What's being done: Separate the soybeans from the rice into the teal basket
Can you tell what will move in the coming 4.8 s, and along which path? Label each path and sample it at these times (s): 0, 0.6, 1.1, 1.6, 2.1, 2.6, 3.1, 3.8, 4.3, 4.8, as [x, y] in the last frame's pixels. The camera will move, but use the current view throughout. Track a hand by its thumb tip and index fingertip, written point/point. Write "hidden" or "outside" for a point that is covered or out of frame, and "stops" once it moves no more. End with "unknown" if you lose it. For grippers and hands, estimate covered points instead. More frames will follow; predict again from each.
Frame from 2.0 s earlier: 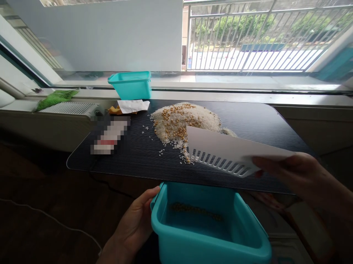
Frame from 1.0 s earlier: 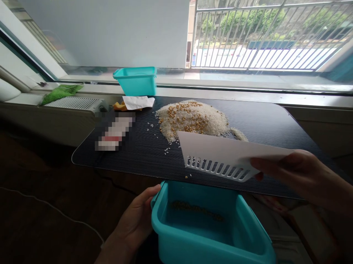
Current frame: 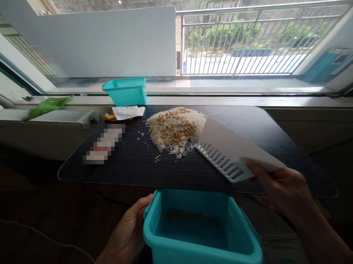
white slotted plastic divider: [232, 150] [240, 139] [246, 156] [223, 171] [206, 140] [202, 143] [207, 150] [180, 153] [181, 164] [199, 158]
teal plastic basket with soybeans: [199, 230] [205, 230] [217, 232] [205, 229] [199, 225] [197, 223] [196, 225] [176, 222] [171, 222] [180, 224]
left hand: [155, 198]/[153, 201] [161, 198]/[159, 202] [170, 197]/[173, 199] [162, 197]/[160, 202] [156, 196]/[160, 197] [155, 194]/[157, 196] [152, 195]/[155, 197] [135, 195]/[138, 197] [132, 196]/[127, 202] [139, 196]/[134, 202]
right hand: [245, 163]/[247, 174] [250, 149]/[251, 159] [267, 168]/[269, 176] [247, 182]/[242, 183] [224, 148]/[218, 147] [217, 150]/[211, 149] [224, 157]/[217, 154] [198, 159]/[194, 159] [200, 169]/[191, 169] unknown

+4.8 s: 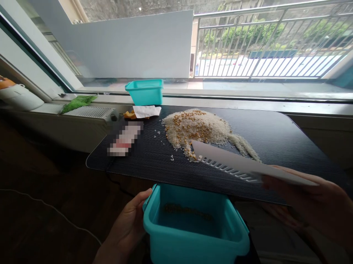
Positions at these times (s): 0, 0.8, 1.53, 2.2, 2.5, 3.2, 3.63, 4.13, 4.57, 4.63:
white slotted plastic divider: [217, 161] [241, 156] [247, 161] [245, 162] [241, 160] [234, 156] [231, 157] [233, 172] [224, 180] [233, 167]
teal plastic basket with soybeans: [194, 224] [209, 229] [210, 230] [210, 231] [210, 231] [210, 231] [210, 231] [209, 230] [206, 229] [207, 229]
left hand: [154, 192]/[151, 196] [166, 192]/[167, 196] [167, 193]/[165, 197] [166, 193]/[166, 198] [166, 193]/[165, 197] [166, 192]/[168, 196] [165, 193]/[167, 198] [166, 193]/[162, 199] stops

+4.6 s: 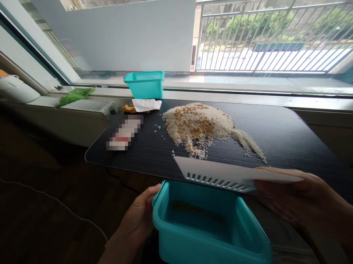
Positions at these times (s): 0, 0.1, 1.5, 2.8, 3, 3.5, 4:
white slotted plastic divider: [227, 175] [236, 162] [219, 145] [233, 156] [235, 157] [228, 162] [221, 166]
right hand: [256, 184]/[251, 183] [261, 176]/[258, 179] [240, 154]/[243, 164] unknown

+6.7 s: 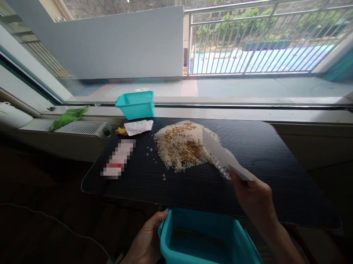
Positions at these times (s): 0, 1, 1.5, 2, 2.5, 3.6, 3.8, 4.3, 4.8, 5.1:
white slotted plastic divider: [223, 155] [226, 168] [221, 174] [226, 178] [224, 178] [225, 177] [218, 177] [212, 179] [202, 200] [186, 205]
teal plastic basket with soybeans: [206, 240] [207, 245] [209, 245] [209, 248] [209, 250] [210, 251] [210, 250] [197, 248] [189, 248] [183, 247]
left hand: [170, 212]/[170, 215] [170, 212]/[173, 211] [171, 210]/[173, 210] [170, 211]/[174, 213] [170, 212]/[173, 213] [171, 212]/[174, 213] [170, 213]/[174, 213] [161, 212]/[164, 211] [153, 210]/[157, 211] [149, 211]/[152, 213]
right hand: [232, 171]/[229, 164] [239, 183]/[235, 178] [235, 188]/[231, 182] [241, 194]/[236, 186] [238, 192]/[234, 186] [238, 191]/[235, 189] [236, 191]/[234, 191] [229, 193]/[232, 201] [221, 210]/[214, 204] [206, 213]/[196, 211]

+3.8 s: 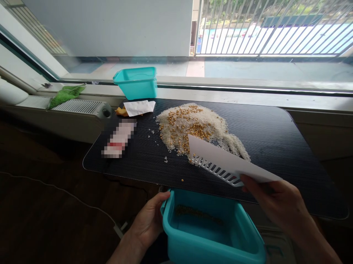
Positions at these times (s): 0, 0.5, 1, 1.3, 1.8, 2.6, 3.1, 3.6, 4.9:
white slotted plastic divider: [225, 162] [219, 163] [206, 183] [189, 187] [248, 161] [273, 144] [258, 138] [252, 144] [251, 152]
teal plastic basket with soybeans: [210, 227] [198, 225] [189, 224] [183, 223] [208, 229] stops
left hand: [172, 193]/[175, 193] [162, 191]/[166, 191] [155, 189]/[159, 190] [151, 190]/[154, 191] [171, 193]/[174, 193] [171, 194]/[170, 196] [172, 194]/[173, 196] stops
right hand: [244, 176]/[241, 177] [236, 177]/[237, 185] [225, 193]/[218, 187] [210, 195]/[200, 193] [261, 180]/[259, 182] [275, 161]/[273, 166] [261, 152]/[260, 156] [260, 163]/[261, 166] [260, 168]/[261, 169]

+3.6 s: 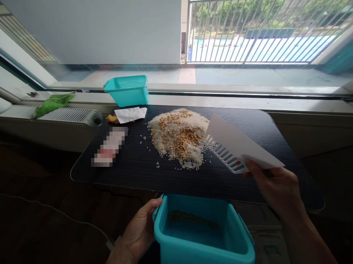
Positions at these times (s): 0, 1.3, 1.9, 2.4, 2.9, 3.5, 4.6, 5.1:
white slotted plastic divider: [237, 145] [237, 153] [236, 145] [252, 140] [257, 142] [259, 140] [220, 165] [206, 179]
teal plastic basket with soybeans: [201, 231] [200, 232] [200, 232] [199, 232] [200, 232] [201, 232] [194, 229] [191, 227]
left hand: [165, 198]/[168, 199] [164, 198]/[167, 200] [165, 199]/[167, 200] [165, 199]/[167, 201] [165, 199]/[167, 201] [165, 200]/[168, 200] [157, 198]/[161, 197] [154, 196]/[157, 198]
right hand: [245, 162]/[246, 165] [246, 167]/[247, 168] [243, 158]/[244, 157] [256, 154]/[255, 158] [260, 160]/[260, 164] [262, 157]/[262, 163] [232, 179]/[231, 182] [221, 190]/[218, 188]

